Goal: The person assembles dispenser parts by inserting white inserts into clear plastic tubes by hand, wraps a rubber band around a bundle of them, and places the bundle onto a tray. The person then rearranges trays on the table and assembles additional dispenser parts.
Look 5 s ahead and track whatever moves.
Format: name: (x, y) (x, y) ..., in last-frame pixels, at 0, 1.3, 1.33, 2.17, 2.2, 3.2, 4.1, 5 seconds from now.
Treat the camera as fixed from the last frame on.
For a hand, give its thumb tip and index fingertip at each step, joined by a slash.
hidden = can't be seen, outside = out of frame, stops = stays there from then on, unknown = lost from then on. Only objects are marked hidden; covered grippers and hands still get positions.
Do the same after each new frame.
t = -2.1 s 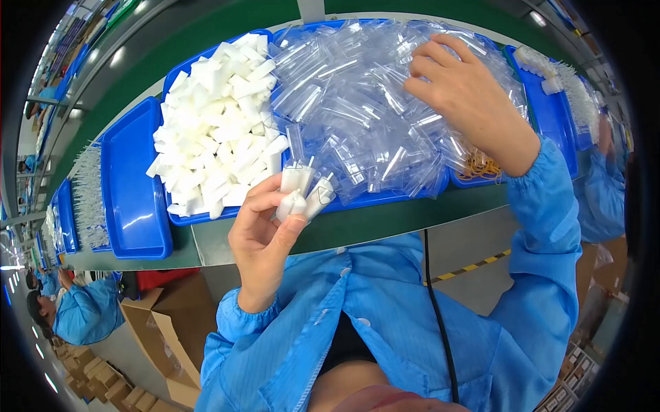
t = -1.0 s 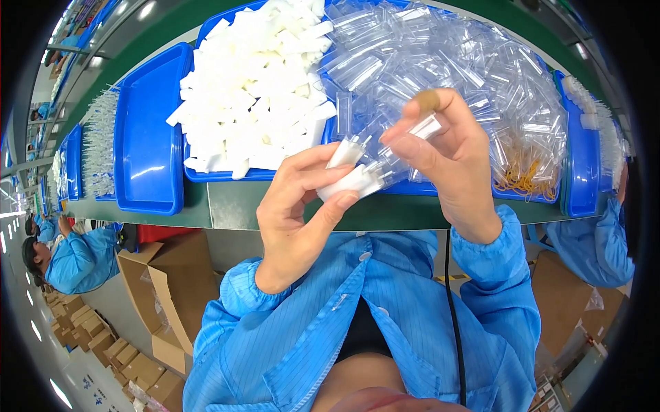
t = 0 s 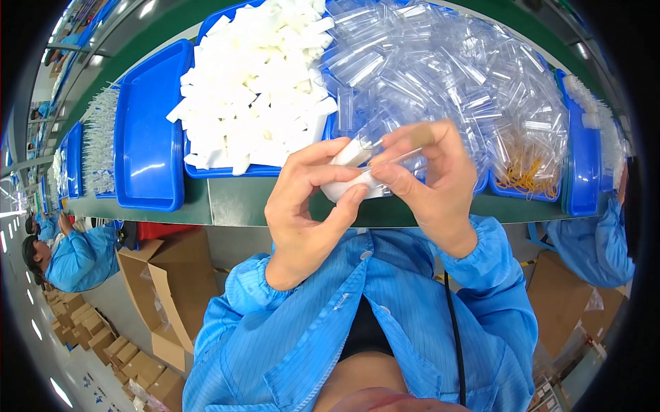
white dispenser part bundle: (351, 172) (356, 164) (357, 166) (354, 177) (358, 176) (449, 196) (458, 181) (423, 188)
clear plastic tube: (392, 165) (377, 170) (376, 172) (355, 180) (359, 179) hidden hidden hidden
left hand: (359, 186)/(352, 172) (338, 194)/(345, 162) (336, 197)/(346, 163) (350, 201)/(355, 138) (354, 201)/(359, 140) (434, 161)/(465, 187) (479, 213)/(466, 177) (453, 220)/(442, 198)
right hand: (373, 171)/(402, 139) (392, 153)/(402, 125) (397, 152)/(405, 123) (384, 195)/(382, 128) (381, 200)/(381, 134) (435, 214)/(468, 141) (558, 192)/(561, 191) (543, 183)/(549, 181)

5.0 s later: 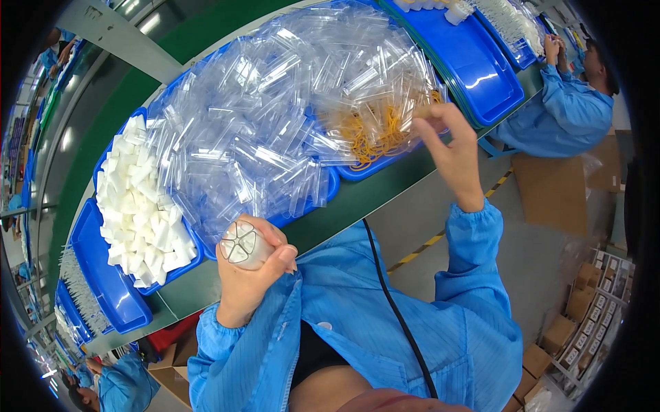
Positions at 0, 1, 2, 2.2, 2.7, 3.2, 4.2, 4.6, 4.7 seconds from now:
white dispenser part bundle: (245, 245) (254, 245) (287, 258) (201, 256) (279, 281) (273, 254) (273, 252) (262, 248) (255, 251)
yellow rubber band: hidden (388, 123) (259, 253) (266, 258) (262, 292) (260, 262) (276, 253) (262, 249) (256, 252)
left hand: (294, 250)/(274, 237) (300, 253)/(282, 241) (304, 276)/(289, 245) (238, 254)/(223, 240) (304, 265)/(276, 249) (293, 250)/(225, 181) (281, 272)/(249, 248) (280, 272)/(234, 225) (276, 272)/(228, 221)
right hand: (417, 125)/(422, 119) (382, 142)/(386, 141) (292, 286)/(263, 232) (307, 282)/(304, 233) (251, 227)/(248, 137) (277, 269)/(243, 245) (284, 232)/(259, 206) (275, 246)/(250, 197) (275, 268)/(240, 207)

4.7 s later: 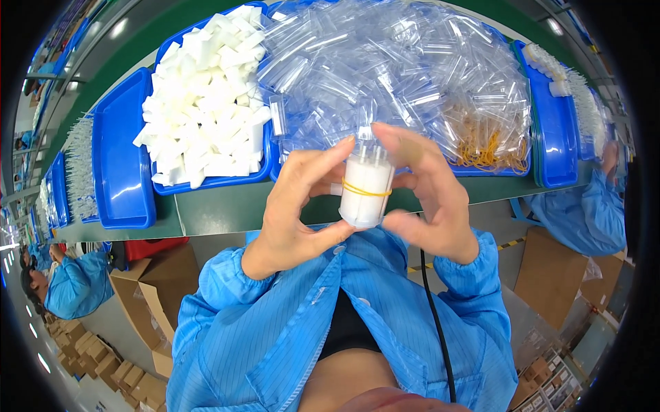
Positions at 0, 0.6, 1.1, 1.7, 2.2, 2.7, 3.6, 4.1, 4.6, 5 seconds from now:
white dispenser part bundle: (366, 190) (363, 197) (376, 192) (368, 181) (363, 174) (366, 186) stops
yellow rubber band: (366, 192) (363, 196) (378, 191) (374, 180) (370, 173) (372, 185) (367, 185) (368, 186) (371, 186) (362, 186)
left hand: (361, 223)/(351, 147) (352, 223)/(346, 160) (357, 230)/(355, 159) (344, 208)/(335, 165) (336, 202)/(324, 150) (338, 209)/(331, 169) (333, 205)/(329, 161) (336, 210)/(332, 168) (343, 214)/(339, 178) (347, 213)/(339, 168)
right hand: (382, 216)/(386, 138) (374, 230)/(372, 154) (416, 188)/(412, 149) (396, 198)/(396, 150) (390, 198)/(393, 150) (395, 209)/(395, 168) (390, 214)/(392, 168) (390, 212)/(390, 161) (397, 211)/(399, 157) (398, 205)/(389, 150)

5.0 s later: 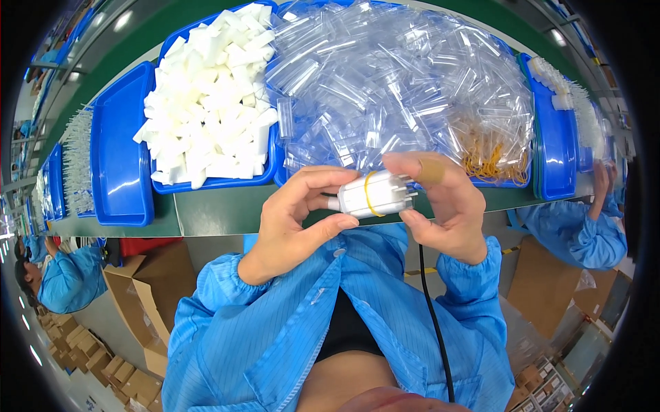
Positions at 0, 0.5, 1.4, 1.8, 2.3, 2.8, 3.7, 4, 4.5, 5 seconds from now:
white dispenser part bundle: (372, 195) (361, 189) (384, 199) (431, 198) (578, 129) (554, 95) hidden hidden hidden hidden
yellow rubber band: (368, 195) (359, 193) (379, 209) (423, 203) hidden hidden hidden hidden hidden hidden
blue tray of pronged parts: (78, 165) (78, 165) (78, 165) (78, 165) (78, 165) (78, 165) (78, 165) (78, 165) (92, 160) (77, 164)
left hand: (352, 221)/(346, 176) (350, 222)/(335, 177) (375, 229)/(377, 165) (374, 224)/(370, 162) (240, 182)/(208, 145) (176, 174)/(152, 152) (126, 96)/(125, 96) (123, 132)/(120, 130) (99, 202)/(106, 205) (79, 211)/(80, 206)
right hand: (403, 214)/(399, 160) (391, 194)/(386, 138) (398, 208)/(381, 142) (461, 220)/(411, 137) (576, 128)/(584, 125) (546, 93)/(562, 96) (512, 87)/(509, 74) (444, 102)/(437, 92) (483, 94)/(478, 85) (483, 127)/(484, 115)

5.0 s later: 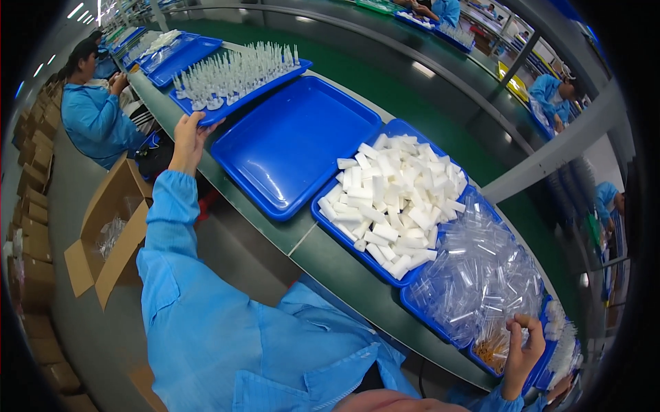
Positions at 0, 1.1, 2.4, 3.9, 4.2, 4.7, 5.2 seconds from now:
blue tray of pronged parts: (240, 82) (300, 103) (442, 129) (427, 142) (333, 142) (256, 122) (282, 135)
empty blue tray: (294, 142) (294, 142) (287, 136) (189, 86) stops
left hand: (203, 111)/(206, 109) (253, 159)/(251, 152) (231, 142)/(233, 151) (173, 97)/(180, 99) (228, 147)/(268, 144) (199, 153)/(209, 144) (230, 162)/(233, 152)
right hand: (515, 325)/(519, 320) (380, 119)/(375, 112) (527, 198)/(531, 192) (514, 200)/(514, 191) (440, 169)/(440, 163) (454, 182)/(450, 159) (477, 217)/(481, 205)

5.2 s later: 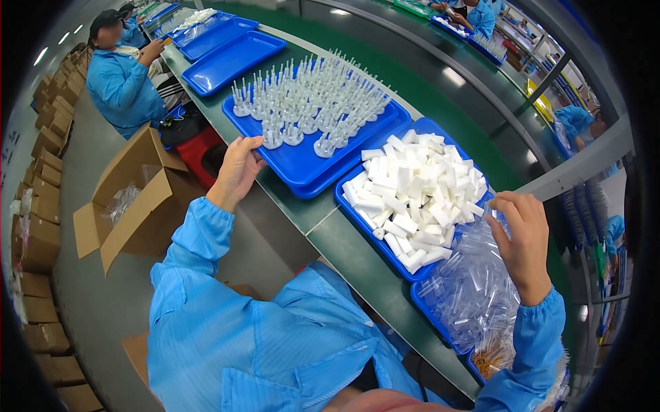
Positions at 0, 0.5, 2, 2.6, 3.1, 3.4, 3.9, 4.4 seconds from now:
blue tray of pronged parts: (315, 118) (316, 121) (322, 118) (325, 103) (356, 75) (404, 96) (440, 89) (495, 141)
empty blue tray: (233, 62) (233, 62) (233, 62) (233, 62) (233, 62) (230, 62) (231, 70) (312, 93)
left hand: (261, 136)/(265, 128) (265, 133)/(271, 127) (270, 134)/(277, 128) (269, 115)/(277, 112) (292, 88)/(301, 81) (228, 90)/(213, 79) (224, 91)/(220, 86) (282, 144)/(289, 133)
right hand: (493, 217)/(498, 205) (394, 182)/(391, 163) (389, 159)/(387, 146) (407, 129)/(376, 106) (417, 120)/(415, 114) (468, 142)/(464, 134) (511, 158)/(516, 145) (511, 183)/(513, 183)

